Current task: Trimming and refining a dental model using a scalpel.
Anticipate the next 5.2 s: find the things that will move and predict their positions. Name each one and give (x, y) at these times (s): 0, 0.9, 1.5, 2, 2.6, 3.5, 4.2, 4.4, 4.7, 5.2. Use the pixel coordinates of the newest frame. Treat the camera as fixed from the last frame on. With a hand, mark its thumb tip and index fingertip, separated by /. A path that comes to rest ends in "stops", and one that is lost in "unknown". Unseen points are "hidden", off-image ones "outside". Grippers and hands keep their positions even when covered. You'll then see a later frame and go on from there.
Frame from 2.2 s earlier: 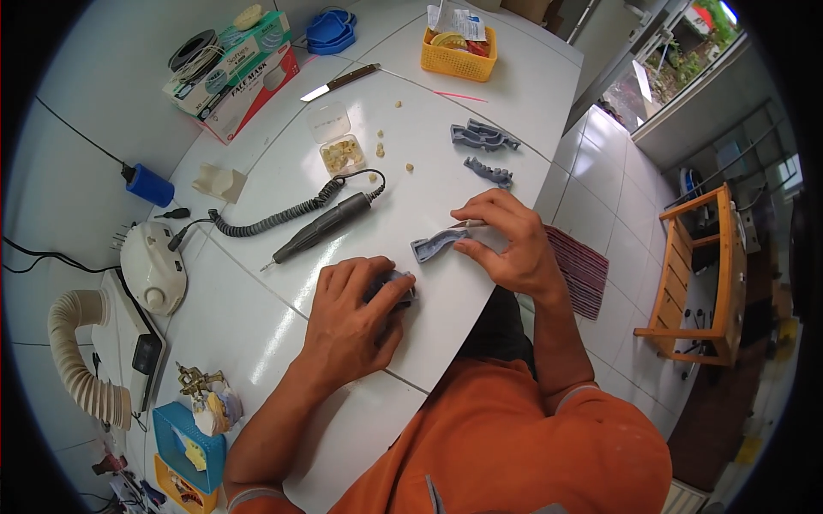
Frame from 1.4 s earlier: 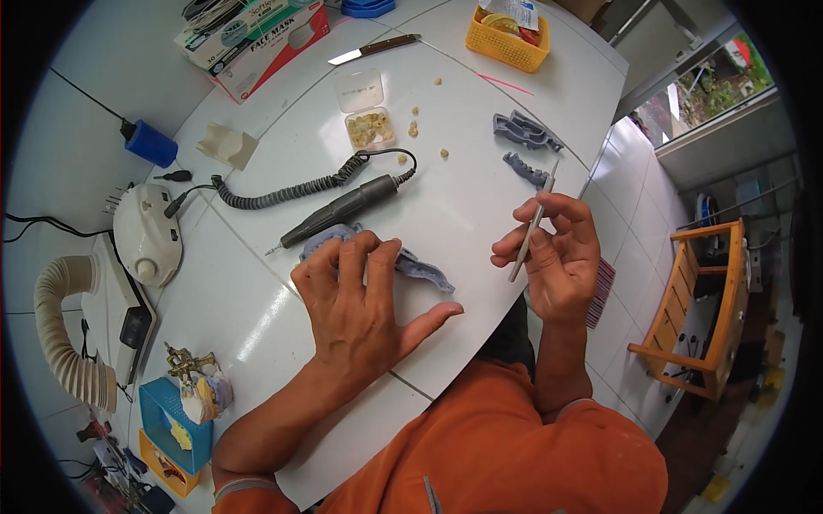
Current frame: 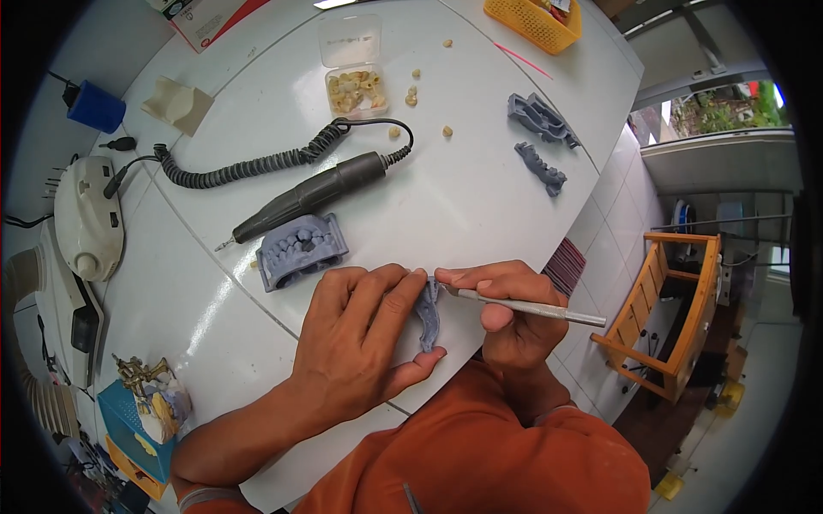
silver scalpel: (525, 306) (514, 324) (518, 328) (520, 315) (518, 310) (520, 305) (513, 323) (519, 313) (526, 309) (524, 309)
right hand: (472, 323)/(478, 284) (447, 323)/(467, 294) (462, 334)/(477, 297) (464, 329)/(475, 287) (459, 317)/(469, 284) (469, 321)/(469, 286) (459, 340)/(469, 290) (460, 325)/(472, 287) (480, 326)/(476, 284) (471, 325)/(471, 286)

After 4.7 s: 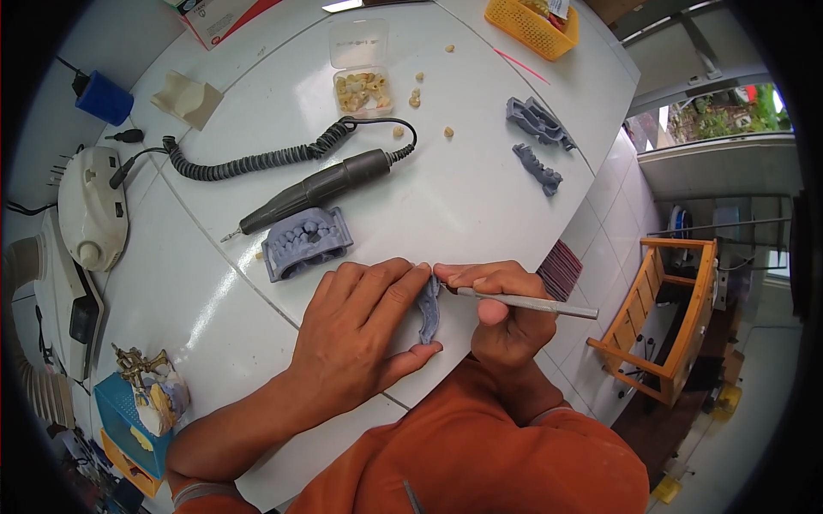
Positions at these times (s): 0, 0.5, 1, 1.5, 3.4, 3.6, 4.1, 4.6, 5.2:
silver scalpel: (523, 302) (522, 301) (520, 297) (536, 289) (469, 335) (470, 335) (477, 330) stops
right hand: (479, 317)/(475, 278) (470, 317)/(470, 280) (470, 313)/(470, 280) (505, 302)/(495, 268) (444, 311)/(439, 297) (446, 312)/(440, 301) (435, 314)/(457, 291) (436, 306)/(453, 281) (436, 313)/(452, 286)

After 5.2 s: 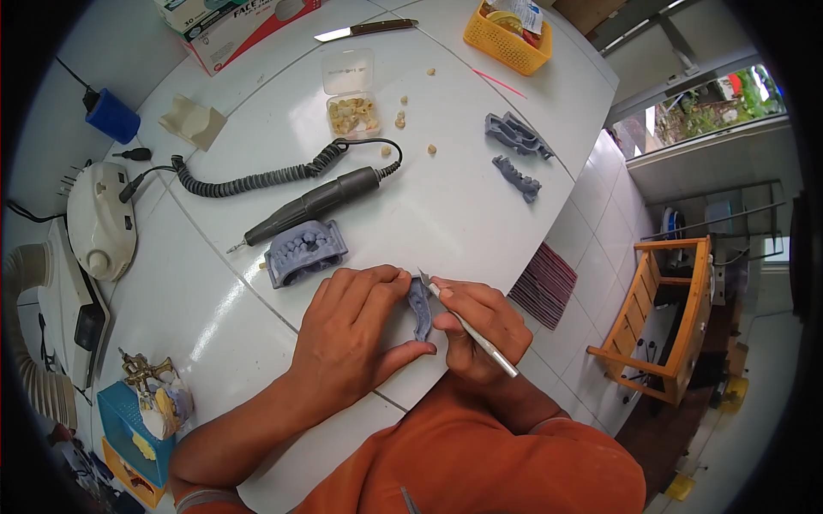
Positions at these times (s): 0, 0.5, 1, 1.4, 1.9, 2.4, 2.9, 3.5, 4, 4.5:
right hand: (427, 317)/(441, 290) (428, 324)/(443, 297) (433, 330)/(450, 300) (429, 317)/(443, 292) (431, 324)/(446, 299) (443, 304)/(442, 291) (452, 312)/(433, 302) (454, 322)/(437, 312) (439, 319)/(445, 306) (431, 313)/(445, 293)

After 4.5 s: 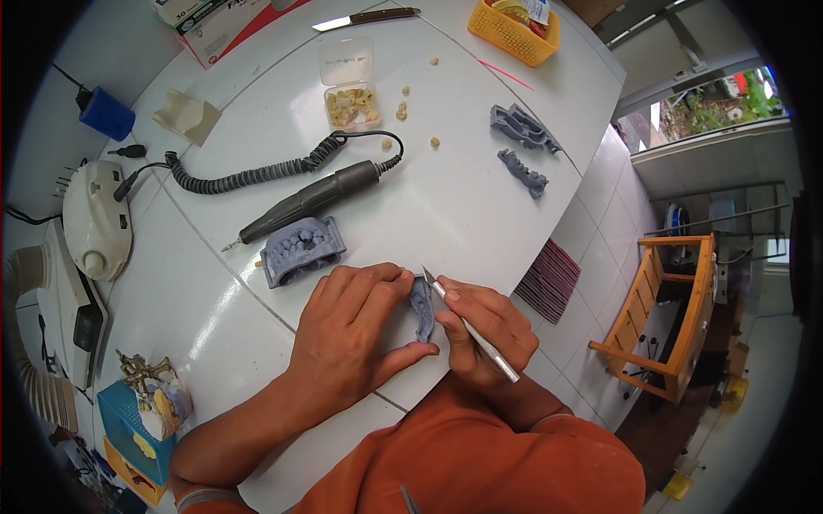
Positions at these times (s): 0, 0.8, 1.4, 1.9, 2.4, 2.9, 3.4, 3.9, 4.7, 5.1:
silver scalpel: (471, 328) (472, 331) (476, 335) (504, 316) (513, 281) (506, 276) (512, 284) (509, 291) stops
narrow curved grey dental model piece: (422, 310) (422, 310) (423, 309) (420, 308) (415, 306) (404, 302) stops
left hand: (423, 351)/(406, 282) (425, 349)/(405, 285) (424, 350)/(406, 284) (422, 349)/(406, 281) (403, 343)/(409, 273) (385, 331)/(412, 268) (395, 320)/(395, 282) (395, 319)/(388, 291) (397, 319)/(390, 292) (399, 318)/(389, 299)
right hand: (432, 312)/(447, 292) (435, 317)/(447, 299) (438, 322)/(451, 306) (478, 322)/(483, 296) (487, 290)/(471, 276) (483, 288)/(464, 276) (485, 299)/(467, 278) (476, 304)/(466, 285) (481, 300)/(467, 279) (475, 306)/(467, 284)

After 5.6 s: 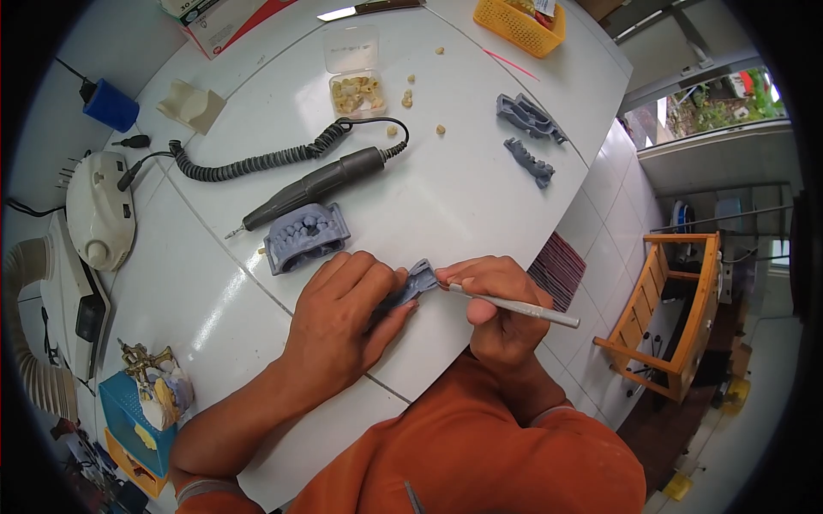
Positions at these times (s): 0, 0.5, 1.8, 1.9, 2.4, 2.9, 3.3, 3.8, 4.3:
silver scalpel: (509, 305) (520, 301) (515, 292) stops
right hand: (457, 311)/(463, 284) (489, 317)/(477, 285) (473, 310)/(468, 279) (478, 305)/(469, 278) (492, 303)/(475, 276) (482, 303)/(469, 275) stops

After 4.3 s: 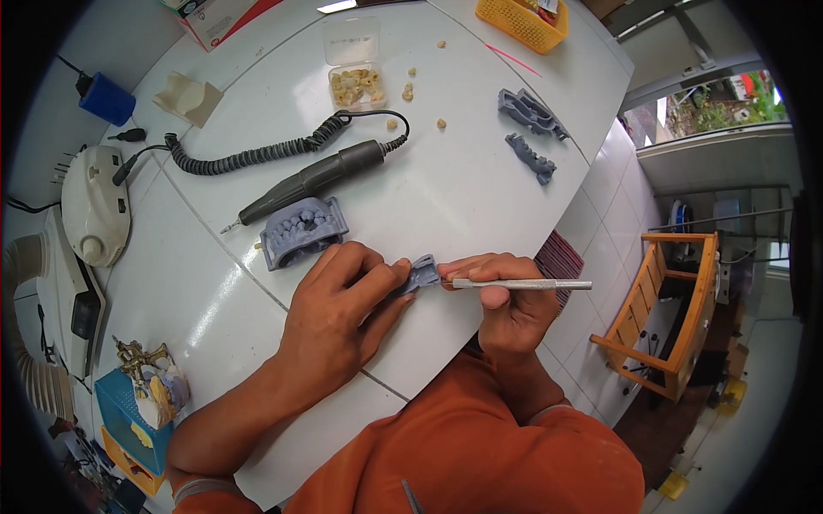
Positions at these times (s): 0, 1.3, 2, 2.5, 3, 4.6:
silver scalpel: (517, 284) (553, 278) (538, 273) (538, 272) (512, 269) (533, 272)
narrow curved grey dental model piece: hidden (388, 272) (403, 223) (418, 239) (412, 247) (405, 266)
right hand: (484, 303)/(470, 273) (555, 284)/(530, 265) (527, 281)/(499, 265) (525, 281)/(497, 265) (495, 278)/(473, 266) (531, 280)/(505, 253)

